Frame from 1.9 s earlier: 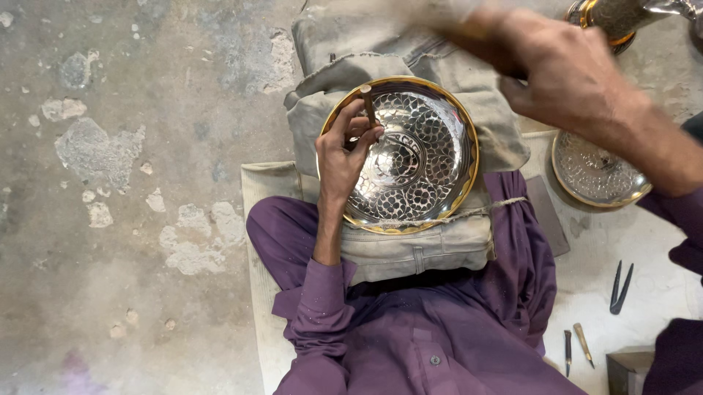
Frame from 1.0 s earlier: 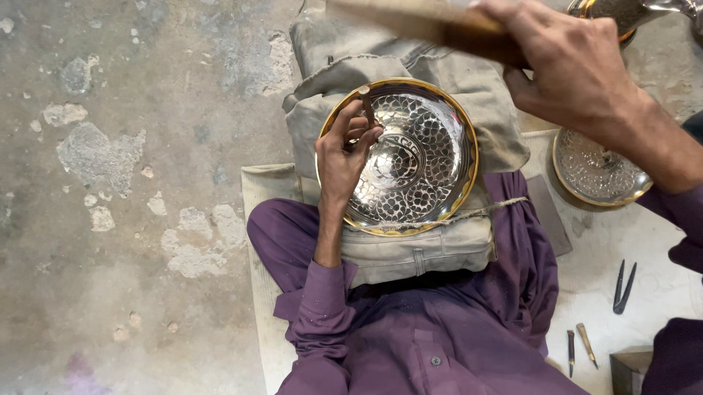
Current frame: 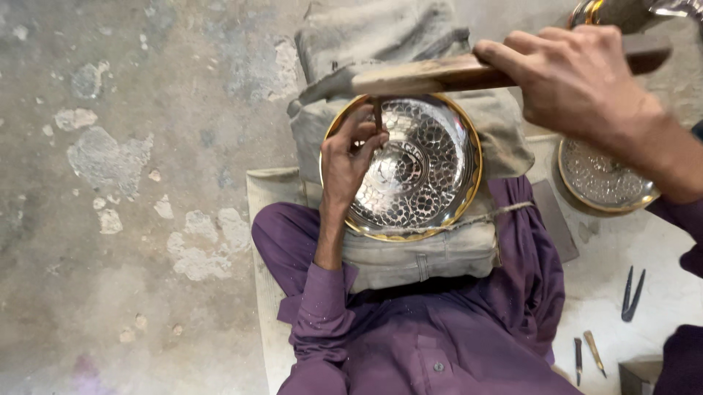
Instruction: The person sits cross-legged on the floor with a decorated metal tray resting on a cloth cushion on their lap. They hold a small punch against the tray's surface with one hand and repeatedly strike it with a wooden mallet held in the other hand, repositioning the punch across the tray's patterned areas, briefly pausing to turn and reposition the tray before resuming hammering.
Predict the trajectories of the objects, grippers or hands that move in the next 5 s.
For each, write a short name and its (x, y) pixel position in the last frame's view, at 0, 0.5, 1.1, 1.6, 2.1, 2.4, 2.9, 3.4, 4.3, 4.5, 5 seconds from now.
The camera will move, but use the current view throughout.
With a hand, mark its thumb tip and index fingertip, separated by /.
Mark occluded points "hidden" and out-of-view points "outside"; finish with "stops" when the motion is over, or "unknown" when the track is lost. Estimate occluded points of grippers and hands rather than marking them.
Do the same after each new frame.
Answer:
long wooden mallet: (503, 70) (524, 37) (518, 41) (527, 64) (530, 74) (517, 66) (516, 87) (515, 96) (505, 76) (508, 83) (511, 89)
small metal punch: (378, 114) (380, 115) (383, 113) (382, 112) (390, 114) (385, 113) (390, 116) (395, 117) (384, 114) stops
left hand: (384, 135)/(374, 105) (388, 137)/(376, 105) (389, 137)/(380, 106) (388, 136)/(379, 105) (390, 138)/(387, 106) (388, 137)/(382, 105) (392, 139)/(388, 107) (391, 140)/(392, 108) (387, 135)/(381, 107) stops
right hand: (526, 69)/(490, 45) (514, 57)/(500, 26) (526, 63)/(506, 36) (532, 75)/(509, 56) (523, 96)/(505, 63) (540, 73)/(521, 40) (529, 89)/(508, 62) (529, 97)/(516, 75) (526, 93)/(504, 44) (529, 88)/(492, 56) (536, 95)/(500, 61)

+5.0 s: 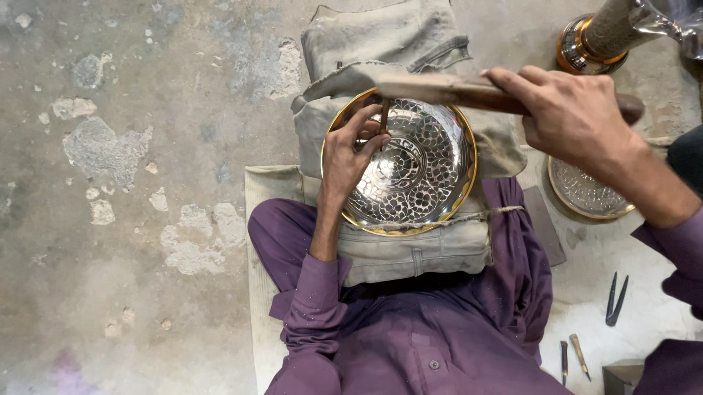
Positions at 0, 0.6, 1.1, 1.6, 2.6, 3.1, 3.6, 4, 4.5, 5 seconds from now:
long wooden mallet: (505, 98) (483, 94) (449, 70) (476, 65) (455, 53) (486, 70) (489, 73) (489, 76) (500, 79) (475, 68)
small metal punch: (384, 115) (359, 131) (358, 132) (359, 131) (361, 131) (361, 130) (362, 130) (364, 129) stops
left hand: (388, 137)/(382, 107) (371, 145)/(353, 124) (374, 148)/(354, 125) (372, 148)/(353, 124) (375, 150)/(357, 123) (375, 149)/(358, 124) (376, 149)/(359, 123) (376, 149)/(358, 122) (377, 149)/(360, 122) (378, 150)/(367, 124)
right hand: (529, 105)/(496, 71) (495, 108)/(465, 69) (467, 86)/(430, 48) (489, 65)/(438, 50) (487, 75)/(453, 40) (494, 65)/(449, 52) (490, 78)/(456, 59) (499, 71)/(455, 58) (506, 77)/(464, 63) (494, 91)/(463, 48)

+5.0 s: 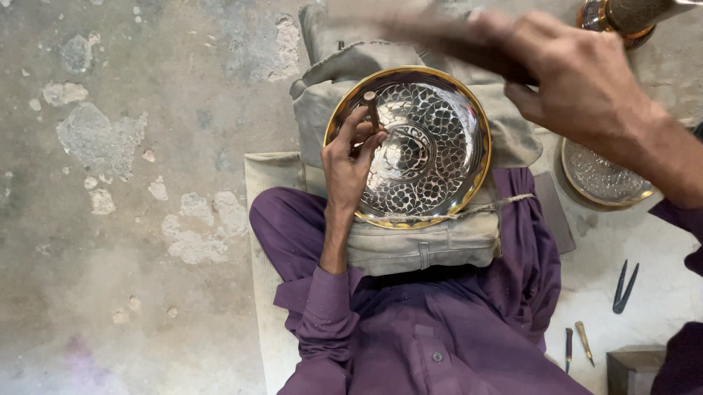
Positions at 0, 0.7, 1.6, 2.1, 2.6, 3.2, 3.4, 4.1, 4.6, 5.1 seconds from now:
long wooden mallet: (489, 46) (518, 66) (505, 66) (508, 70) (487, 64) (517, 83) (518, 65) (497, 55) (457, 46) (487, 40)
small metal punch: (373, 113) (376, 113) (383, 114) (367, 116) (372, 117) (366, 111) (380, 103) (369, 105) (355, 112) (362, 106)
left hand: (382, 134)/(371, 108) (383, 135)/(374, 107) (384, 134)/(380, 106) (377, 135)/(366, 110) (383, 137)/(372, 111) (374, 126)/(361, 98) (385, 125)/(377, 95) (382, 122)/(369, 96) (374, 125)/(351, 106) (380, 122)/(359, 99)
right hand: (508, 72)/(477, 23) (525, 60)/(479, 39) (528, 79)/(499, 35) (529, 92)/(506, 39) (517, 85)/(482, 36) (542, 91)/(497, 59) (544, 86)/(512, 34) (519, 64)/(465, 27) (448, 74)/(415, 34) (488, 30)/(442, 23)

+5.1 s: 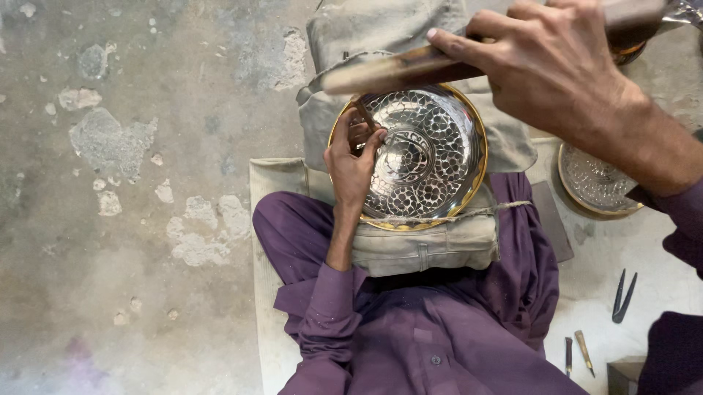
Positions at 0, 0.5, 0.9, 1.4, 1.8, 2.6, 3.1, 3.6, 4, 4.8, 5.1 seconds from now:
long wooden mallet: (483, 53) (518, 101) (503, 110) (491, 101) (477, 86) (504, 87) (478, 73) (445, 64) (473, 59) (482, 65) (475, 67)
small metal punch: (365, 115) (379, 107) (383, 125) (375, 124) (361, 127) (355, 130) (360, 131) stops
left hand: (381, 130)/(362, 108) (383, 126)/(377, 97) (384, 146)/(382, 115) (382, 144)/(374, 119) (376, 143)/(357, 122) (371, 147)/(344, 120) (376, 143)/(355, 119) (376, 146)/(355, 126) stops
right hand: (485, 44)/(441, 37) (536, 116)/(511, 74) (523, 139)/(510, 87) (508, 118)/(490, 78) (490, 80)/(440, 61) (526, 94)/(480, 62) (485, 75)/(443, 54) (458, 88)/(424, 38) (470, 68)/(432, 44) (467, 76)/(431, 58) (476, 69)/(437, 50)

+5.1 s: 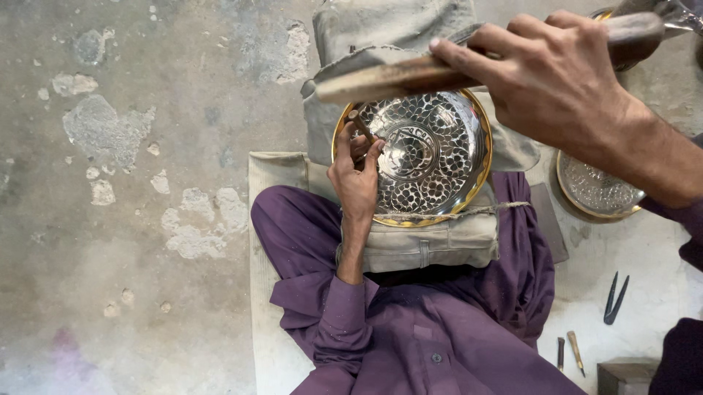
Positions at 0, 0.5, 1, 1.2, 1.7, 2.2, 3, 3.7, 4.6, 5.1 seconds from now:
long wooden mallet: (481, 66) (448, 61) (474, 58) (479, 64) (473, 69) (488, 76) (439, 46) (479, 66) (480, 77) (451, 64)
right hand: (482, 68)/(445, 48) (463, 77)/(432, 45) (477, 54)/(437, 33) (480, 70)/(440, 49) (466, 79)/(436, 52) (492, 78)/(445, 59) (475, 66)/(439, 10) (466, 80)/(440, 50) (467, 89)/(429, 61) (469, 73)/(438, 34)

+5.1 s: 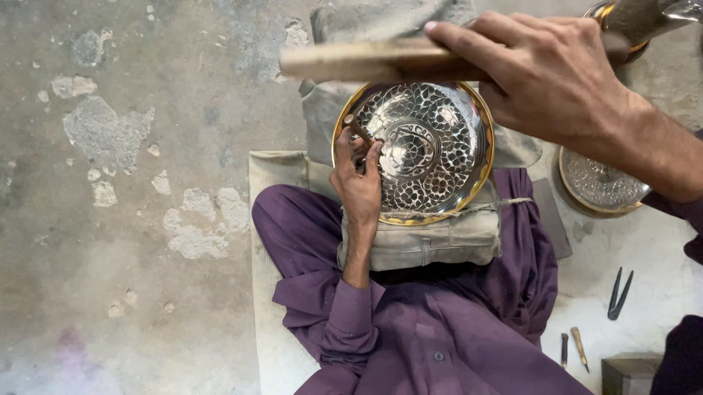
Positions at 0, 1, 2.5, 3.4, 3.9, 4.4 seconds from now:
long wooden mallet: (450, 59) (492, 66) (477, 73) (451, 79) (482, 90) (570, 174)
small metal punch: (360, 131) (358, 134) (359, 137) (361, 136) (363, 136) (313, 200)
left hand: (379, 145)/(353, 125) (378, 147)/(355, 131) (378, 150)/(353, 132) (377, 150)/(351, 126) (377, 146)/(358, 124) (318, 189)/(330, 193)
right hand: (468, 68)/(437, 30) (476, 72)/(437, 59) (460, 86)/(425, 60) (480, 93)/(435, 49) (472, 101)/(440, 71) (538, 195)/(559, 165)

